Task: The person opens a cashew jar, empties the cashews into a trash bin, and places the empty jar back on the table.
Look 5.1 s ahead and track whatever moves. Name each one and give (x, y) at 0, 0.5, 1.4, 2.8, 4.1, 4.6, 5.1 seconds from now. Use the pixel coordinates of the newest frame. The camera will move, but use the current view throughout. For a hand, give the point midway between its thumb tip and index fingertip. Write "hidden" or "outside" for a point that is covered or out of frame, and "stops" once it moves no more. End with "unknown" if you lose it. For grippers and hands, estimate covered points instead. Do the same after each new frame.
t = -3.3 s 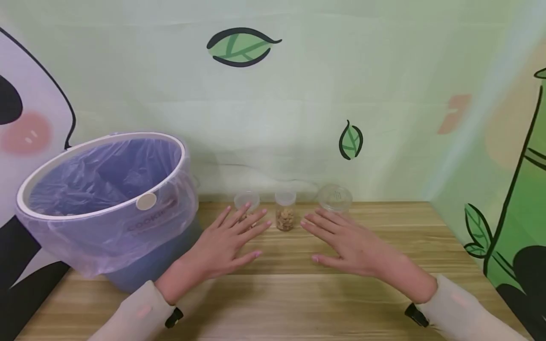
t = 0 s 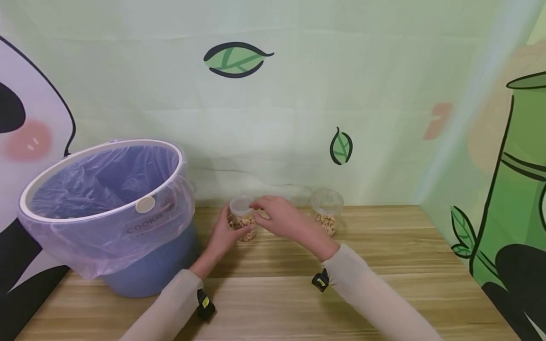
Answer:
clear plastic cashew jar: (244, 222) (245, 223) (246, 236) (252, 244) (254, 251) stops
clear round jar lid: (241, 204) (242, 205) (242, 212) (248, 222) hidden (247, 225) hidden
left hand: (243, 209) (247, 210) (251, 222) (258, 235) stops
right hand: (250, 208) (244, 200) (239, 210) (242, 222) (244, 223) (242, 226) (234, 218)

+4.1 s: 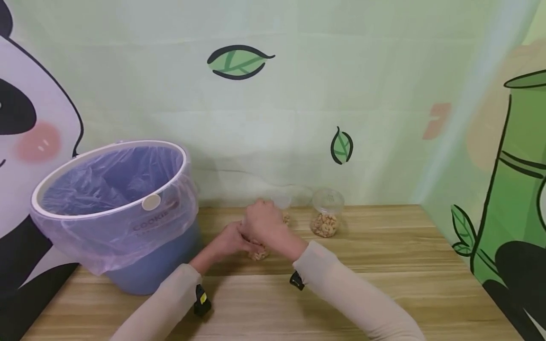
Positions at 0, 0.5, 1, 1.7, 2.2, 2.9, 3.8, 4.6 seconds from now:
right hand: (247, 221) (244, 225) (237, 217) (241, 223) (240, 226) (238, 223) (237, 219) (239, 227)

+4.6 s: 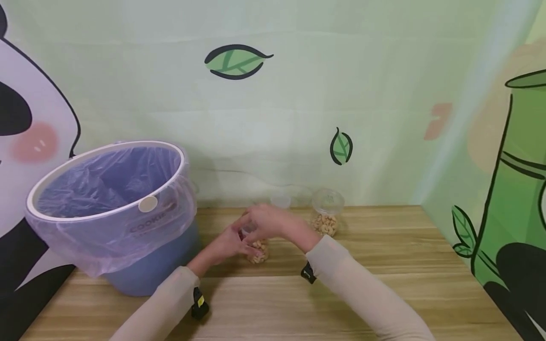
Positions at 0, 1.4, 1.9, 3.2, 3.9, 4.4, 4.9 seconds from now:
clear round jar lid: (247, 226) (248, 227) hidden (250, 225) (251, 215) (260, 212) (269, 211)
right hand: (237, 228) (239, 229) (241, 215) (243, 224) (244, 214) (251, 211) (260, 210)

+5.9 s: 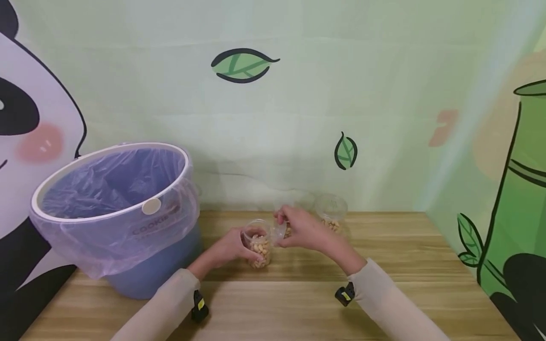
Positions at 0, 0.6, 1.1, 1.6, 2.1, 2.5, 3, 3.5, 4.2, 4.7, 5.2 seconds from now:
clear plastic cashew jar: (258, 244) (257, 244) (257, 244) (257, 244) (257, 244) (257, 244) (249, 243) (221, 241) (132, 160) (107, 130) (111, 143)
clear round jar lid: (279, 233) (283, 251) (288, 257) (290, 259) (290, 259) (290, 259) (290, 261) (290, 261) hidden hidden hidden
left hand: (263, 240) (263, 240) (263, 240) (263, 240) (263, 240) (263, 239) (257, 239) (232, 239) (146, 153) (124, 128) (129, 140)
right hand: (274, 231) (284, 248) (287, 253) (284, 253) (285, 253) (284, 253) (284, 253) (264, 233) (198, 175) (186, 174) (187, 173)

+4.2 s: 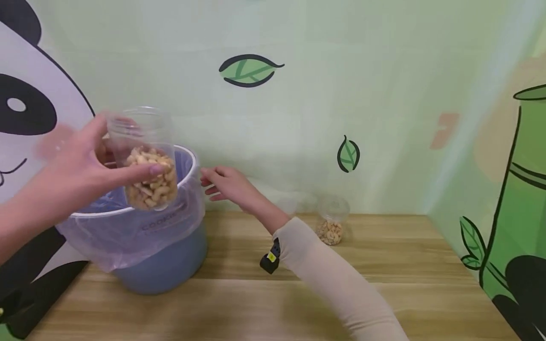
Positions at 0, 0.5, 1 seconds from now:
clear plastic cashew jar: (144, 159) (120, 131) (124, 143)
left hand: (157, 153) (137, 130) (140, 141)
right hand: (205, 175) (193, 174) (194, 173)

